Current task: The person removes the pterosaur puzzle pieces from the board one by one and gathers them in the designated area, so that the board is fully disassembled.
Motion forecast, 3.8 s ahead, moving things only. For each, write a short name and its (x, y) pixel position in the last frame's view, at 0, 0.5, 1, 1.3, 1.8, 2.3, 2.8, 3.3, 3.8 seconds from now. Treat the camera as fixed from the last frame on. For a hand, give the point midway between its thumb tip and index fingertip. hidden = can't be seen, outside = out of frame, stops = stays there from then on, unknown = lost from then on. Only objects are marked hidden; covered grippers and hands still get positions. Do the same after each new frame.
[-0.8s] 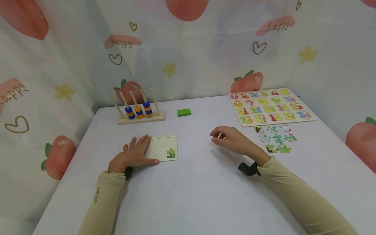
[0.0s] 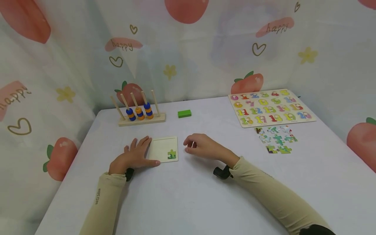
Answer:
green jigsaw corner piece: (172, 155) (172, 155) (171, 155) (170, 155) (170, 155) (172, 155) (174, 155) (182, 151) (190, 149)
right hand: (192, 148) (180, 151) (177, 153) (177, 155) (177, 154) (178, 151) (181, 150) (189, 146) (198, 143)

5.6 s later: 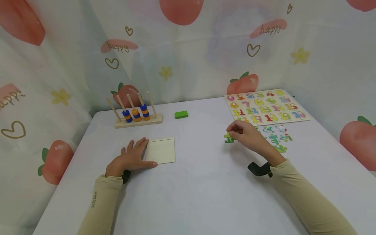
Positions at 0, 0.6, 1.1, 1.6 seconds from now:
green jigsaw corner piece: (229, 138) (250, 133) (270, 133) hidden
right hand: (234, 132) (255, 126) (273, 126) unknown

